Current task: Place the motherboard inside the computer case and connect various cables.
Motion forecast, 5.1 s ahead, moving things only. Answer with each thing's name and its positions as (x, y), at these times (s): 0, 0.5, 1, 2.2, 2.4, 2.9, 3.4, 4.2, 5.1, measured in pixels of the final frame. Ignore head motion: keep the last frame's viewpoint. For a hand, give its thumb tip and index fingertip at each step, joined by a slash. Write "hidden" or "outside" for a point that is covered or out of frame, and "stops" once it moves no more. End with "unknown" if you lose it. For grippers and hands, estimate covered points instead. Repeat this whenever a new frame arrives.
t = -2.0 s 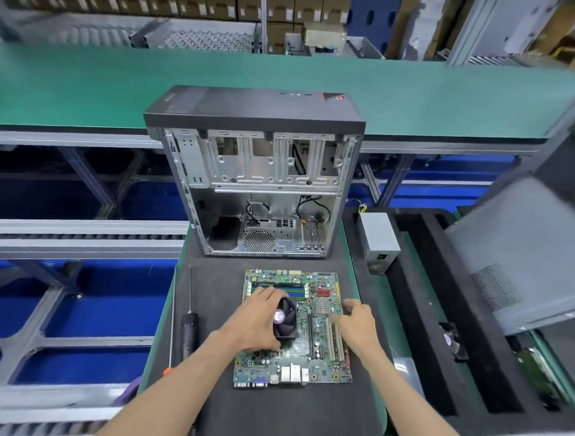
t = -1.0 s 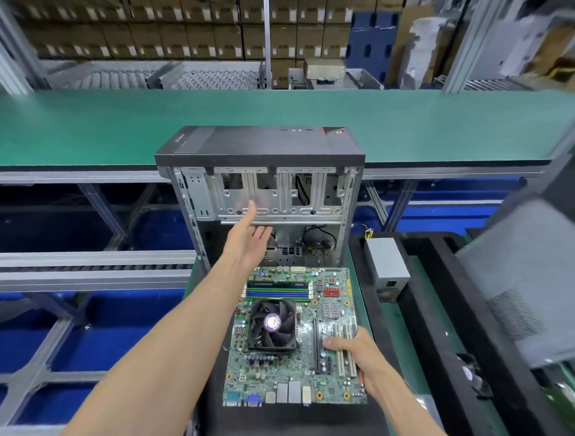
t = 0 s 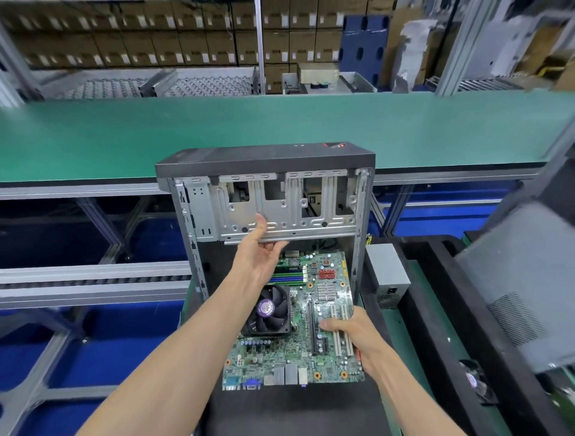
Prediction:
open metal computer case: (271, 238) (280, 261) (282, 270) (284, 304) (282, 301) (288, 299) stops
left hand: (267, 216)/(276, 218) (272, 219)/(278, 225) (277, 222)/(279, 230) (273, 259)/(265, 261) (273, 256)/(268, 255) (279, 281)/(253, 275) (290, 295)/(269, 299) (292, 299)/(265, 289) (238, 322)/(244, 322)
right hand: (317, 325)/(336, 301) (316, 324)/(337, 301) (312, 319)/(341, 302) (314, 315)/(322, 311) (314, 311)/(321, 307) (310, 310)/(322, 302) (305, 308)/(320, 301) (280, 339)/(282, 277) (293, 335)/(293, 284)

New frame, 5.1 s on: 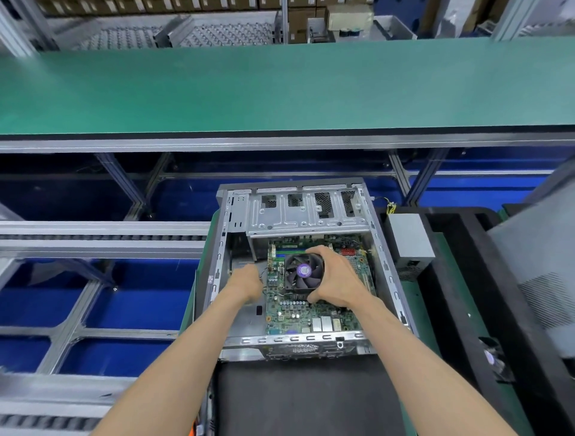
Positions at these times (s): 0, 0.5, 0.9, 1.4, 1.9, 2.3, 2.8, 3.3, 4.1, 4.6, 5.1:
short black cable: hidden hidden (268, 326) (257, 320) (248, 323) (257, 325) (261, 321) (268, 322) (265, 321) (257, 328) (256, 328)
left hand: (251, 284)/(256, 285) (259, 273)/(269, 294) (242, 270)/(252, 295) (252, 300)/(258, 310) (244, 298)/(245, 300) (276, 298)/(273, 290) (276, 298)/(286, 295) (275, 301)/(287, 292) (285, 296)/(287, 299) (273, 308)/(274, 310) (279, 311)/(275, 311)
right hand: (306, 301)/(308, 251) (299, 292)/(309, 242) (297, 284)/(308, 244) (312, 290)/(311, 246) (310, 291)/(311, 247) (295, 296)/(306, 246) stops

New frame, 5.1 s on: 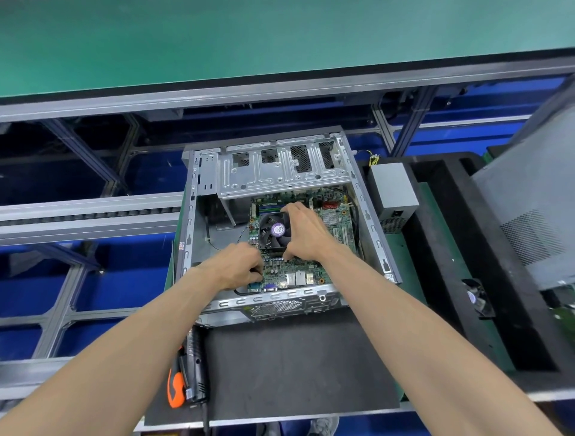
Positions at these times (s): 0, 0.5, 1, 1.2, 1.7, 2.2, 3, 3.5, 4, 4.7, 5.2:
black cable with white tag: hidden hidden hidden hidden hidden hidden hidden (228, 220) (227, 216) (191, 224) (164, 230)
left hand: (261, 273)/(258, 273) (262, 273)/(258, 274) (261, 274)/(257, 275) (261, 275)/(257, 274) (262, 273)/(256, 274) (263, 277)/(258, 276) (226, 245)/(235, 231) (225, 213)/(223, 224) (223, 212)/(225, 201) (226, 240)/(226, 244) (219, 235)/(216, 242)
right hand: (280, 259)/(286, 209) (280, 260)/(286, 209) (281, 259)/(286, 209) (281, 259)/(286, 209) (282, 260)/(287, 209) (282, 261)/(286, 213) (292, 248)/(287, 213) stops

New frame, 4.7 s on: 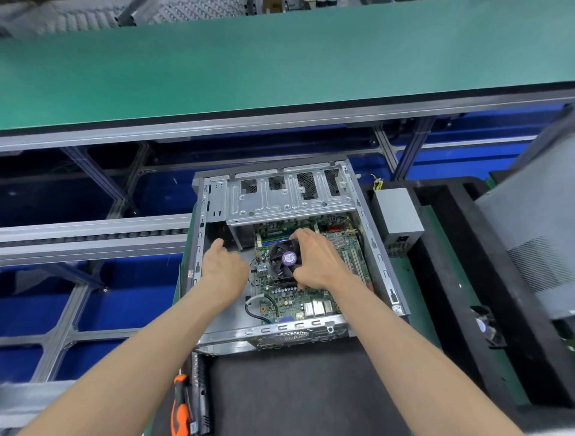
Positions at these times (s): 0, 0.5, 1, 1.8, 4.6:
black cable with white tag: (200, 251) (174, 257) (227, 210) (211, 303) (246, 297)
left hand: (234, 267)/(233, 270) (227, 263)/(224, 269) (238, 203)/(257, 231) (249, 290)/(257, 237) (274, 204)/(281, 203)
right hand: (300, 273)/(294, 238) (300, 272)/(295, 238) (298, 272)/(294, 238) (300, 275)/(292, 239) (297, 278)/(290, 254)

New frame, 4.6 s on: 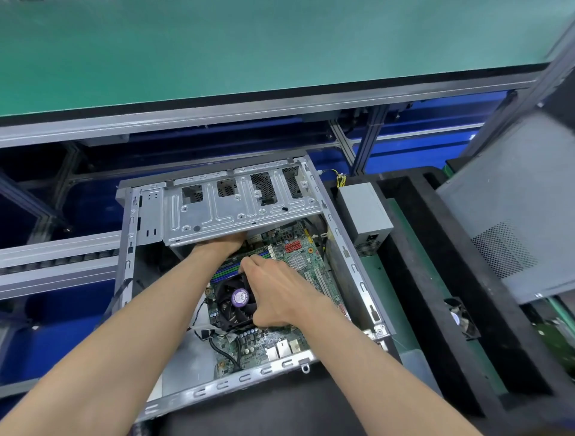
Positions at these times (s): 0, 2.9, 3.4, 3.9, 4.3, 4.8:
bundle of black front-panel cables: (310, 229) (277, 246) (260, 239) (265, 233) (270, 233) (279, 237)
left hand: (227, 214)/(235, 211) (284, 237)/(280, 244) (257, 233)/(256, 245) (270, 242)/(256, 255) (285, 275)/(270, 254) (262, 334)/(269, 269)
right hand: (261, 302)/(250, 274) (271, 305)/(258, 277) (276, 241)/(285, 245) (307, 268)/(314, 256) (315, 257)/(333, 227) (317, 272)/(319, 264)

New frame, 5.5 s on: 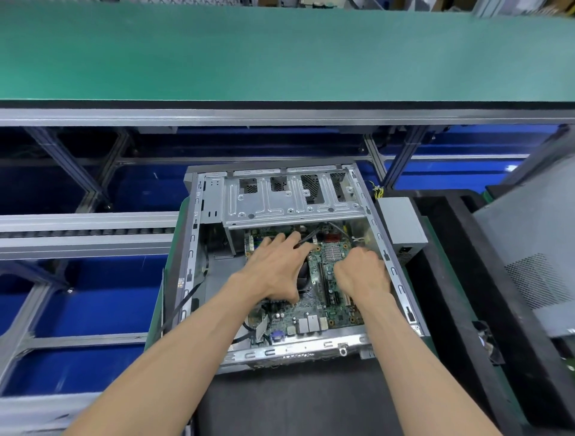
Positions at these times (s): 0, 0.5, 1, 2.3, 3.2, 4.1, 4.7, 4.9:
green motherboard with CPU cooler: (305, 288) (311, 293) (311, 295) (311, 291) (317, 264) stops
open metal computer case: (290, 265) (290, 265) (290, 265) (290, 265) (290, 226) stops
bundle of black front-panel cables: (316, 233) (322, 245) (311, 250) (288, 235) (289, 207) (289, 205) stops
left hand: (295, 302)/(313, 241) (302, 306)/(319, 246) (312, 271)/(311, 247) (287, 246)/(265, 240) (286, 210)/(282, 200) (284, 208)/(281, 197) stops
right hand: (348, 263)/(351, 269) (344, 257)/(346, 247) (315, 261)/(308, 270) (301, 306)/(289, 258) (305, 275)/(292, 234) (307, 277)/(293, 239) stops

